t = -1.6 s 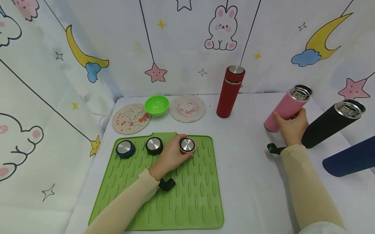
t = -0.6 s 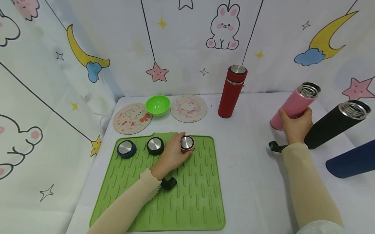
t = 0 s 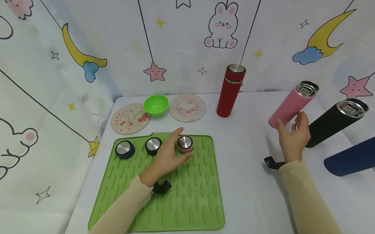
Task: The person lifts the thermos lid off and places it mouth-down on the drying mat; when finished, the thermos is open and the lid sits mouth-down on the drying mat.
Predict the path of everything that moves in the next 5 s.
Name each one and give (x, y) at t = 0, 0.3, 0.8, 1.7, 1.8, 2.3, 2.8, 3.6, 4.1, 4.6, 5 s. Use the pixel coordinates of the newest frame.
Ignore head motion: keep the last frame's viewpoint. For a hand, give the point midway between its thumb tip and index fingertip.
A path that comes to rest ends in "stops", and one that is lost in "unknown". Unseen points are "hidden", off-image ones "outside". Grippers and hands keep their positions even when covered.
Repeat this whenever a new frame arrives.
red thermos: (229, 96) (229, 96) (229, 96) (229, 95) (229, 95) (231, 101) (232, 121) (212, 182) (212, 175) (215, 158) (211, 176)
red thermos lid: (236, 72) (236, 72) (236, 72) (236, 72) (235, 72) (239, 77) (242, 99) (211, 165) (209, 161) (205, 144) (208, 168)
left hand: (188, 141) (181, 142) (180, 146) unknown
right hand: (292, 114) (289, 115) (257, 106) (229, 95) (229, 95) (230, 101) (230, 123) (209, 184) (209, 173) (210, 158) (209, 170)

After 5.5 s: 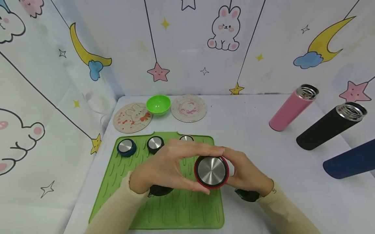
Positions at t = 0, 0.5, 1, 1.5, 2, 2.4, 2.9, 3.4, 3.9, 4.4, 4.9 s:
red thermos: (214, 177) (216, 159) (214, 180) (214, 179) (217, 165) (217, 165) (215, 168) (224, 155) (243, 130) (255, 111) (258, 104)
red thermos lid: (212, 171) (212, 151) (212, 177) (211, 174) (214, 157) (215, 157) (211, 161) (201, 154) (178, 161) (149, 169) (133, 177)
left hand: (216, 174) (217, 154) (215, 178) (217, 176) (219, 159) (220, 160) (218, 163) (210, 156) (184, 162) (155, 168) (138, 175)
right hand: (211, 167) (217, 151) (210, 172) (211, 170) (215, 160) (214, 161) (213, 162) (220, 157) (241, 134) (253, 113) (257, 105)

